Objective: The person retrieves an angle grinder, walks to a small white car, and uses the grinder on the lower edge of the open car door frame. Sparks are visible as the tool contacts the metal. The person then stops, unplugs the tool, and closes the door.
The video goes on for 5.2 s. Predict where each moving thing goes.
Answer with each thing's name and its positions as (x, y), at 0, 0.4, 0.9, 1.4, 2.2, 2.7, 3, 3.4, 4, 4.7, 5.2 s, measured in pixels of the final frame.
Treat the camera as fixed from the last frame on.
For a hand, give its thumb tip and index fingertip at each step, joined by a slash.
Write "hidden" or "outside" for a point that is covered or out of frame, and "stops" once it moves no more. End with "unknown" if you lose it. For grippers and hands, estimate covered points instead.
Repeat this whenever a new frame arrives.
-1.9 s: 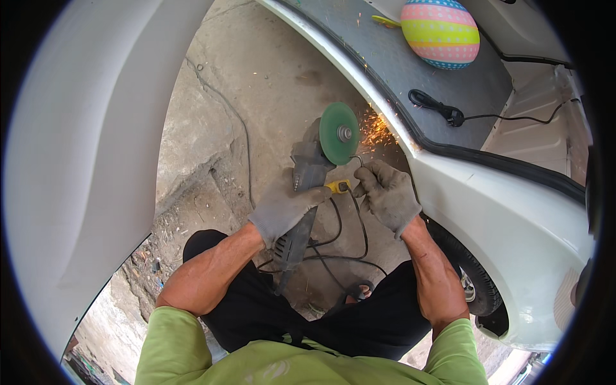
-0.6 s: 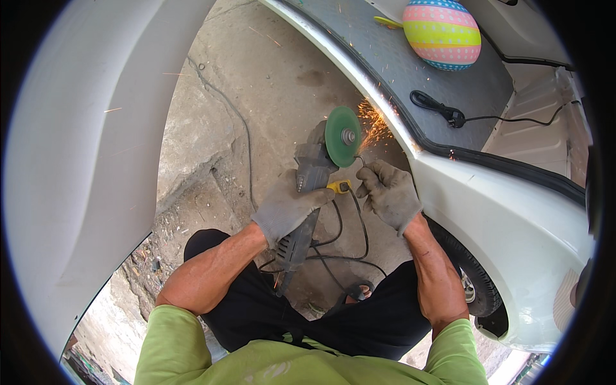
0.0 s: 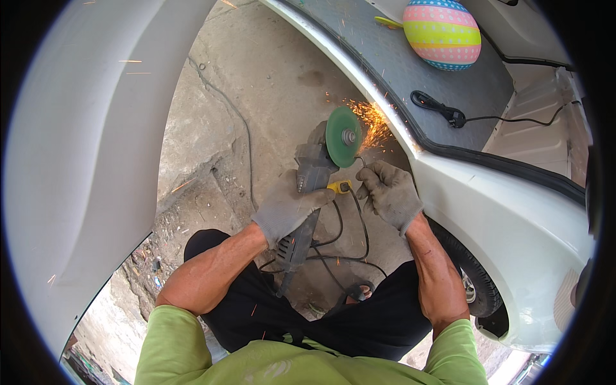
small L-shaped hex key: (363, 162) (363, 162) (363, 162) (378, 156) (373, 157) (368, 158) (367, 158) (366, 160) (365, 160) (366, 160) (378, 158)
right hand: (364, 185)/(361, 183) (362, 180)/(360, 184) (363, 186)/(360, 183) (382, 166)/(368, 178) (372, 168)/(364, 179) (366, 170)/(362, 178) (365, 172)/(362, 179) (364, 179)/(362, 181) (362, 173)/(361, 178) (367, 170)/(363, 179) (385, 163)/(368, 179)

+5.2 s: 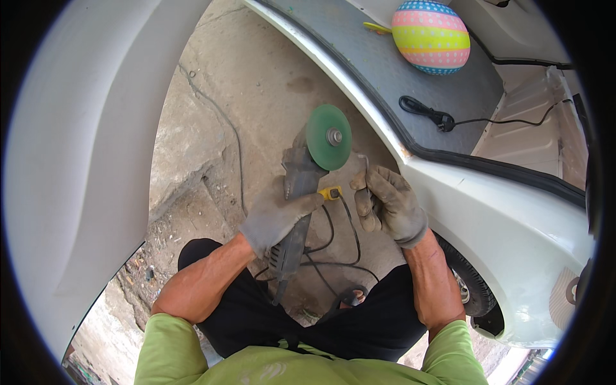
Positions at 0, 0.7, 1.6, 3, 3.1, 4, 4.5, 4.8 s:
small L-shaped hex key: (367, 165) (359, 164) (357, 165) (357, 168) (357, 168) (379, 182) (366, 167) (361, 168)
left hand: (319, 198)/(308, 192) (321, 199)/(311, 196) (324, 205)/(316, 199) (325, 204)/(314, 194) (322, 200)/(310, 191) (317, 200)/(306, 190) (323, 202)/(316, 196) (326, 204)/(320, 198)
right hand: (373, 170)/(357, 186) (358, 174)/(352, 183) (356, 176)/(352, 185) (357, 180)/(354, 189) (360, 178)/(354, 189) (389, 184)/(367, 209) (365, 182)/(356, 190) (363, 178)/(355, 190)

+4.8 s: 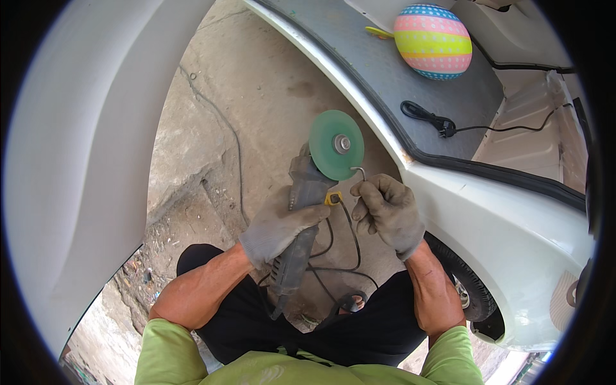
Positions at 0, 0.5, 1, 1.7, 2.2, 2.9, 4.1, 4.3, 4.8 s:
right hand: (365, 184)/(356, 196) (363, 184)/(355, 194) (360, 185)/(353, 193) (357, 187)/(352, 193) (379, 179)/(364, 191) (370, 195)/(359, 203) (369, 192)/(359, 202) stops

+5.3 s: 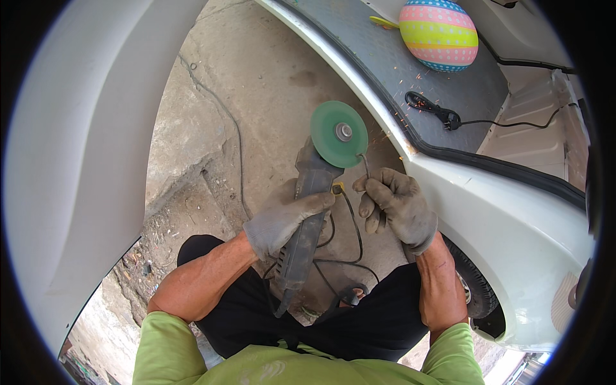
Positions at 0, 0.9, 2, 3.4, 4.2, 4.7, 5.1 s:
angle grinder with green disc: (314, 185) (314, 186) (264, 153) (264, 154) (262, 182) (258, 183) (254, 182)
small L-shaped hex key: (366, 166) (367, 167) (309, 223) (326, 230) (360, 178) stops
left hand: (330, 198)/(326, 196) (328, 200)/(325, 195) (257, 121)/(277, 133) (263, 127)/(270, 133) (260, 174)/(266, 174) (263, 184)/(248, 194) (319, 202)/(309, 179)
right hand: (370, 180)/(360, 192) (371, 182)/(359, 193) (318, 241)/(310, 235) (337, 233)/(332, 226) (370, 189)/(365, 187) (370, 186)/(365, 185) (364, 189)/(360, 187)

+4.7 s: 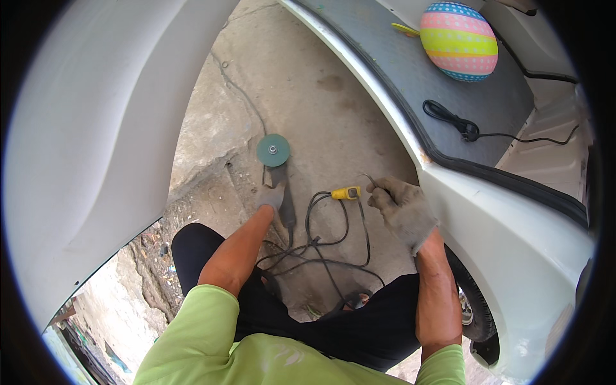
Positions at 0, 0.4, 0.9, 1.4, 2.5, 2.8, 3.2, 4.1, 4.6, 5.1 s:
angle grinder with green disc: (278, 180) (263, 186) stops
small L-shaped hex key: (370, 179) (366, 181) hidden hidden hidden (371, 181) (399, 153) (403, 155) hidden hidden
yellow extension socket: (346, 193) (346, 193) (349, 184) (334, 158) (342, 159) (288, 121) (332, 138) (389, 208) (386, 205) (373, 209)
grinder's black cord with plug: (353, 193) (353, 193) (357, 185) (354, 165) (362, 176) (377, 171) (348, 187) stops
left hand: (284, 182)/(269, 190) (335, 203)/(328, 180) (349, 195)/(346, 175) (338, 174)/(327, 143) (332, 172)/(334, 134) (290, 135)/(277, 110) (331, 156)/(333, 133) (361, 221)/(380, 184) (360, 154)/(361, 155) (474, 141)/(468, 133)
right hand: (379, 191)/(375, 190) (373, 193)/(370, 191) (371, 193)/(367, 188) (371, 188)/(367, 190) (358, 197)/(353, 203) (380, 197)/(370, 204) (402, 172)/(389, 170) (402, 172)/(387, 167) (398, 171)/(383, 166) (378, 191)/(363, 183)

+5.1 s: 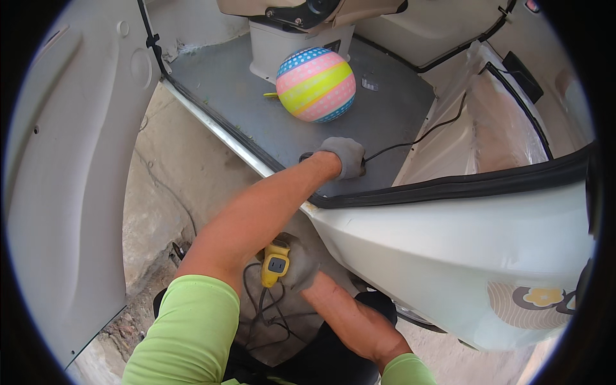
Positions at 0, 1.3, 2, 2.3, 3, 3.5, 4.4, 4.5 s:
small L-shaped hex key: hidden hidden hidden hidden hidden (307, 207) (100, 334) hidden
yellow extension socket: (275, 265) (295, 209) (291, 212) (293, 212) (294, 200) (305, 136) (300, 143) (300, 143)
black charger cord with plug: (358, 162) (309, 195) (299, 199) (294, 197) (292, 182) (306, 127) (310, 159) (310, 159)
left hand: (360, 169)/(355, 164) (312, 183)/(303, 184) (298, 186)/(292, 183) (300, 199)/(288, 192) (296, 173)/(291, 169) (300, 126)/(303, 117) outside outside
right hand: (272, 250)/(260, 247) (303, 195)/(291, 182) (304, 198)/(292, 185) (304, 199)/(292, 188) (303, 198)/(292, 189) (301, 218)/(291, 216) (92, 379)/(99, 341) unknown

